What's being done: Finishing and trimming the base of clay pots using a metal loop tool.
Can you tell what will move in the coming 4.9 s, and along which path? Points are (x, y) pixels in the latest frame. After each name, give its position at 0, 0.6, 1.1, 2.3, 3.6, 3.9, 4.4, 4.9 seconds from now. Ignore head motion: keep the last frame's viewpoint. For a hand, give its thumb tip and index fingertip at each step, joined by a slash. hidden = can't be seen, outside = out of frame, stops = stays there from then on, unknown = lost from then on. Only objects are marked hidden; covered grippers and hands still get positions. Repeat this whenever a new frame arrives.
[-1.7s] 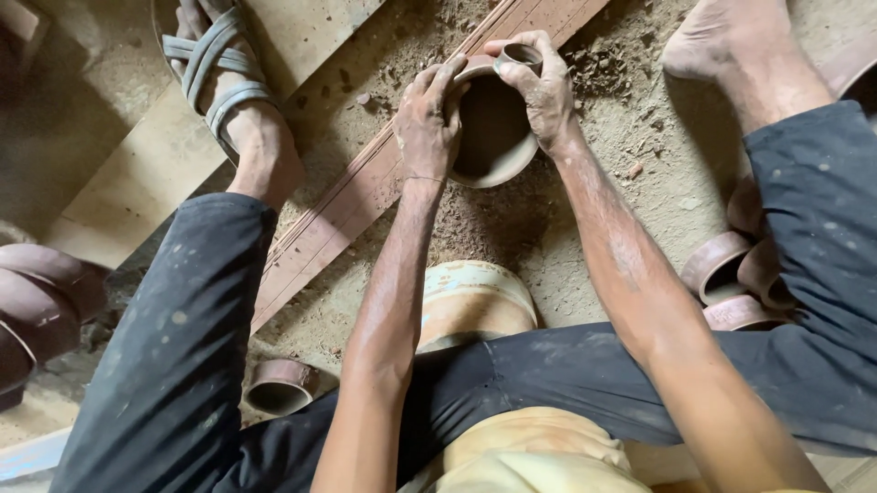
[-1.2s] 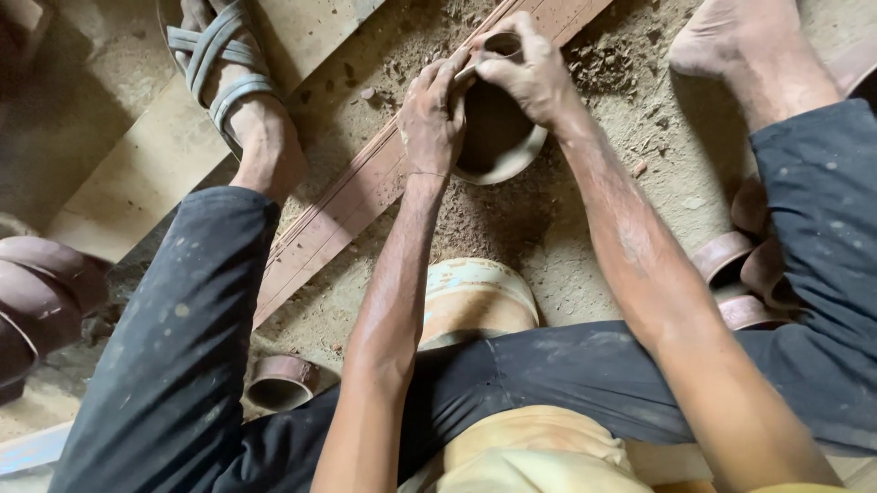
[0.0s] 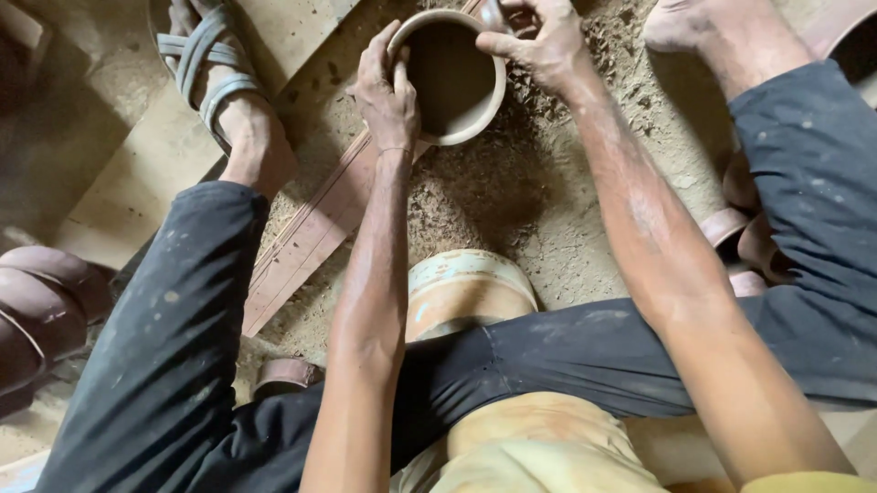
reddish clay pot: (447, 77) (448, 72) (462, 83) (454, 87) (433, 311) (420, 327) (432, 323) (428, 319)
metal ring trimming tool: (502, 16) (516, 138) (444, 14) (719, 128) (502, 375) (465, 375) (456, 325) (439, 236)
left hand: (395, 51)/(390, 24) (413, 103)/(388, 92) (409, 47)/(406, 16) (430, 71)/(442, 90) (366, 289)/(413, 263) (370, 291)/(413, 268) (420, 320)/(444, 277) (420, 316)/(453, 298)
right hand: (485, 38)/(506, 11) (493, 132)/(530, 103) (454, 32)/outside (718, 127)/(691, 99) (455, 373)/(472, 305) (424, 376)/(442, 355) (420, 336)/(436, 287) (409, 248)/(426, 216)

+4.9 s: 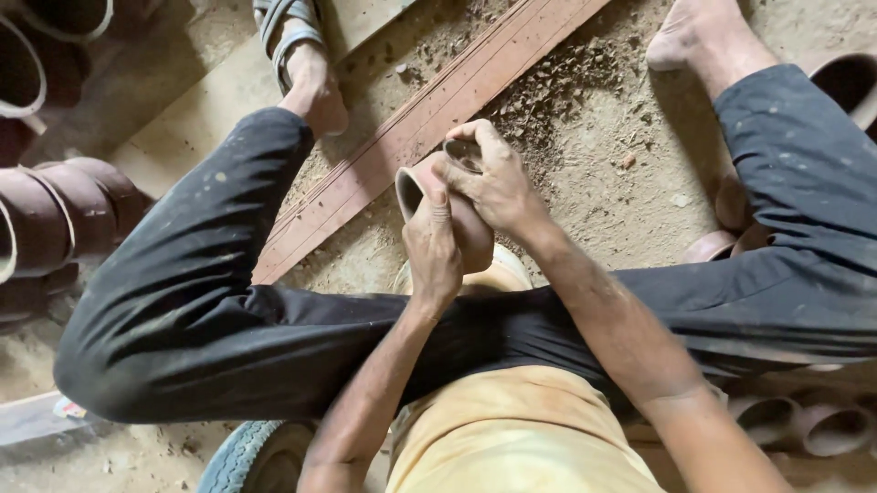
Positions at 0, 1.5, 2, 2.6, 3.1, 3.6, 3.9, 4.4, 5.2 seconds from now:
reddish clay pot: (444, 216) (475, 199) (468, 210) (457, 209) (453, 207) (469, 206) (465, 207) (470, 203) (483, 219)
metal ring trimming tool: (463, 153) (521, 278) (504, 275) (501, 267) (505, 245) (530, 269) (529, 265) (528, 276) (546, 245)
left hand: (441, 197)/(466, 212) (405, 179)/(441, 154) (411, 191)/(453, 173) (419, 201)/(465, 195) (456, 232)/(487, 240) (449, 225)/(486, 213) (456, 244)/(491, 233) (444, 223)/(484, 219) (505, 293)/(530, 264)
right hand: (438, 154)/(455, 138) (499, 290)/(531, 243) (464, 285)/(508, 245) (461, 276)/(507, 235) (478, 255)/(512, 212) (510, 285)/(530, 234) (513, 269)/(532, 231) (505, 296)/(531, 240) (526, 252)/(550, 211)

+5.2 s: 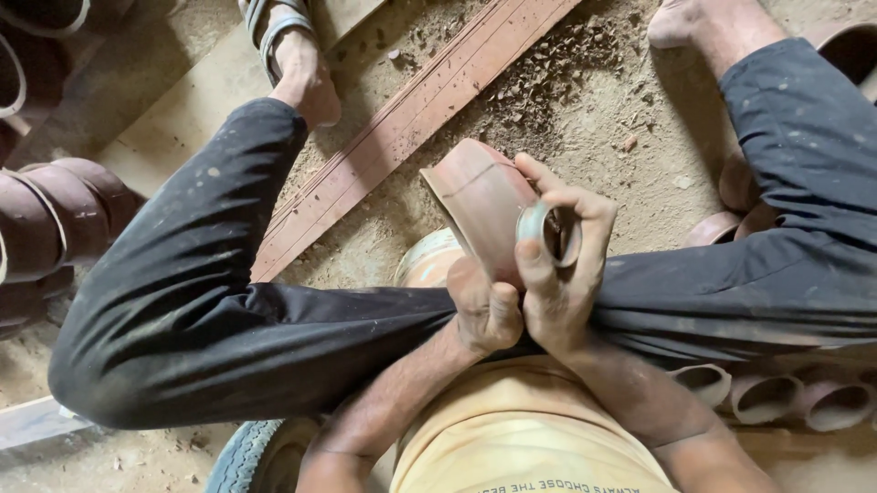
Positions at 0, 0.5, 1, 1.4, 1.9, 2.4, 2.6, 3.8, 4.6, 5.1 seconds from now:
reddish clay pot: (482, 208) (527, 203) (509, 205) (518, 231) (511, 223) (517, 224) (517, 229) (525, 224) stops
metal ring trimming tool: (548, 234) (565, 206) (581, 180) (525, 231) (518, 232) (548, 265) (569, 291) (528, 242) (575, 288) (556, 276)
left hand: (507, 284)/(532, 253) (540, 255)/(537, 257) (460, 195)/(484, 220) (483, 214)/(509, 197) (475, 214)/(501, 230) (483, 215)/(500, 222) (481, 220)/(495, 235) (485, 213)/(503, 234) (460, 199)/(469, 236) (470, 201)/(478, 240)
right hand: (528, 242)/(551, 198) (580, 152)/(564, 151) (563, 206)/(596, 123) (470, 260)/(514, 184) (473, 242)/(508, 188) (510, 283)/(534, 229) (513, 292)/(554, 233) (485, 249)/(522, 194) (519, 289)/(561, 240) (504, 268)/(544, 232)

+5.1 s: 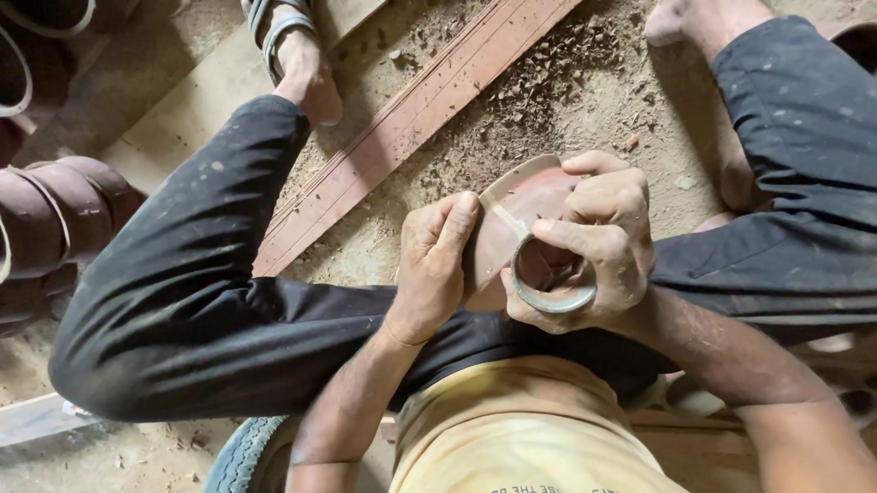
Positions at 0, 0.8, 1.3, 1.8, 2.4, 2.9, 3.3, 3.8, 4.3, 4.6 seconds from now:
reddish clay pot: (528, 227) (501, 189) (563, 224) (548, 229) (526, 235) (530, 233) (538, 237) (538, 240) (540, 238) (527, 237)
metal ring trimming tool: (555, 273) (604, 129) (612, 124) (584, 127) (540, 236) (548, 244) (608, 278) (601, 278) (586, 263) (607, 267)
left hand: (470, 198)/(478, 238) (407, 220)/(441, 216) (531, 244)/(535, 279) (533, 276)/(529, 288) (491, 229)/(528, 231) (496, 232)/(505, 279) (498, 233)/(494, 287) (469, 221)/(491, 269) (469, 221)/(499, 256) (443, 199)/(495, 195)
right hand: (504, 265)/(543, 228) (606, 153)/(586, 138) (606, 142)/(581, 87) (625, 115)/(570, 121) (505, 255)/(518, 191) (497, 267)/(516, 200) (544, 294)/(563, 228) (540, 292)/(584, 224) (528, 269)/(572, 212) (550, 273)/(583, 221)

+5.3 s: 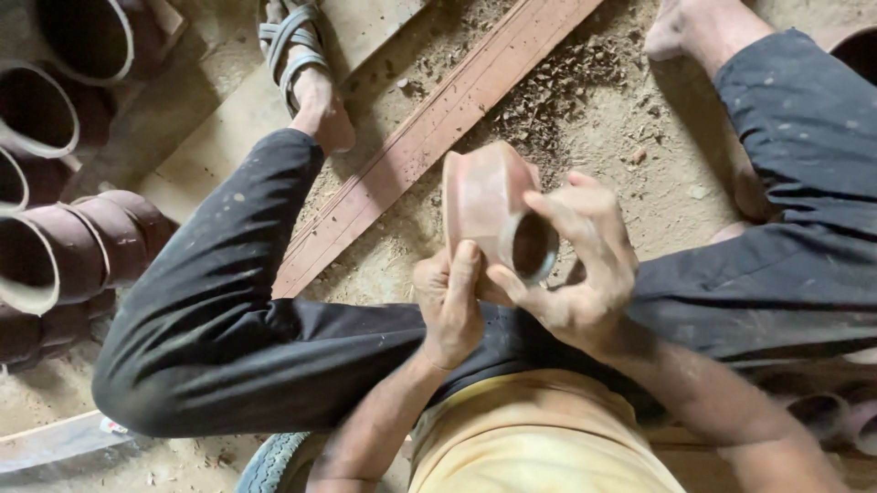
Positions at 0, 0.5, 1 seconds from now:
metal ring trimming tool: (529, 246) (507, 194) (505, 227)
left hand: (461, 251)/(490, 272) (442, 230)/(479, 217) (418, 222)/(453, 195)
right hand: (489, 277)/(532, 209) (469, 238)/(517, 165) (458, 284)/(518, 197)

